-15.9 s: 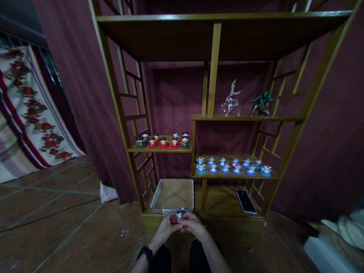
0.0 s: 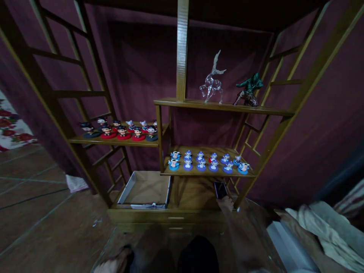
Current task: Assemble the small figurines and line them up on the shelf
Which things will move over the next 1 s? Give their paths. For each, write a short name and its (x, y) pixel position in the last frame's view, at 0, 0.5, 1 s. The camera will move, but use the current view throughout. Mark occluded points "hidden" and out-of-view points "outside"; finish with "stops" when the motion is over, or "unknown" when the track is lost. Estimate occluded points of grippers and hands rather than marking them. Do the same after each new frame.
smartphone in purple case: hidden (215, 218) outside

